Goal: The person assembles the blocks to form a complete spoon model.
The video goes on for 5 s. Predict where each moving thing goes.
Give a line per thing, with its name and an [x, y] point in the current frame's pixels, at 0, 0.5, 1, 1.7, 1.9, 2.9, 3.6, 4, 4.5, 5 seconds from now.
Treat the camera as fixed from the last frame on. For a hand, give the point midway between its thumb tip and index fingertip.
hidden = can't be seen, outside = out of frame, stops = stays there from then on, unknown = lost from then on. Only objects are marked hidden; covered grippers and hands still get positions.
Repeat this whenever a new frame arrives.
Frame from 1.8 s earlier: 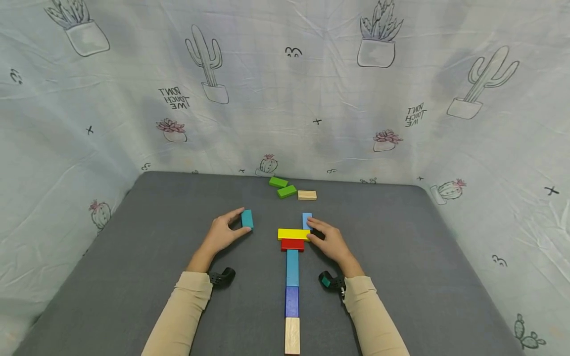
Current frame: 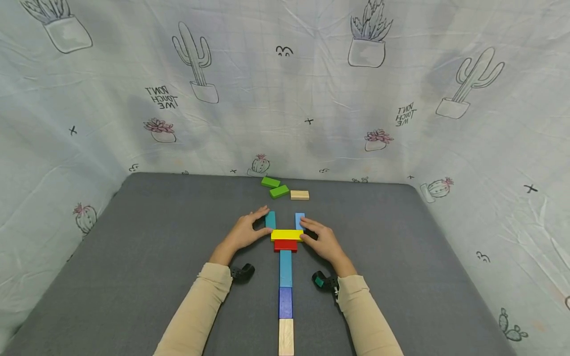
short natural wood block: [300, 195] [300, 195] [300, 195] [300, 195] [300, 195] [300, 195] [299, 207] [290, 217] [284, 223] [284, 225]
right hand: [297, 230] [297, 230] [300, 226] [310, 207] [309, 201] [305, 197] [305, 208] [295, 217] [289, 222] [289, 224]

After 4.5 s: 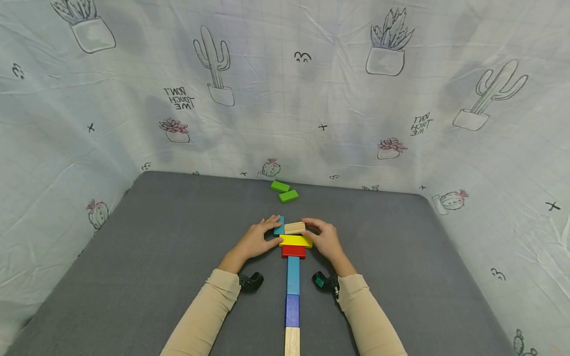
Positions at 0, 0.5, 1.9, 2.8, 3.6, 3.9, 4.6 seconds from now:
right hand: [299, 227] [299, 229] [301, 228] [303, 201] [292, 194] [291, 195] [298, 193]

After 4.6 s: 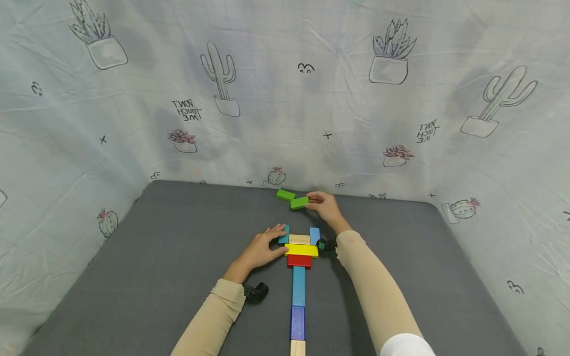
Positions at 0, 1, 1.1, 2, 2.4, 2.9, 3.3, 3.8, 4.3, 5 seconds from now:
green block: [299, 203] [301, 222] [300, 224] [299, 228] stops
right hand: [303, 201] [305, 222] [305, 223] [304, 228] [304, 229] [310, 221] [307, 210] [297, 196] [293, 193] [290, 197]

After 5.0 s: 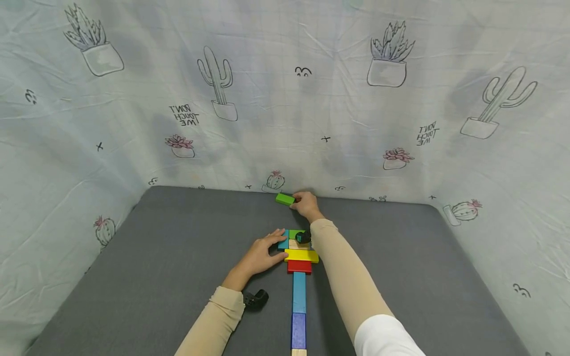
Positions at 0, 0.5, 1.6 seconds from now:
green block: [285, 199] [287, 199] [298, 220]
right hand: [289, 201] [290, 199] [302, 218]

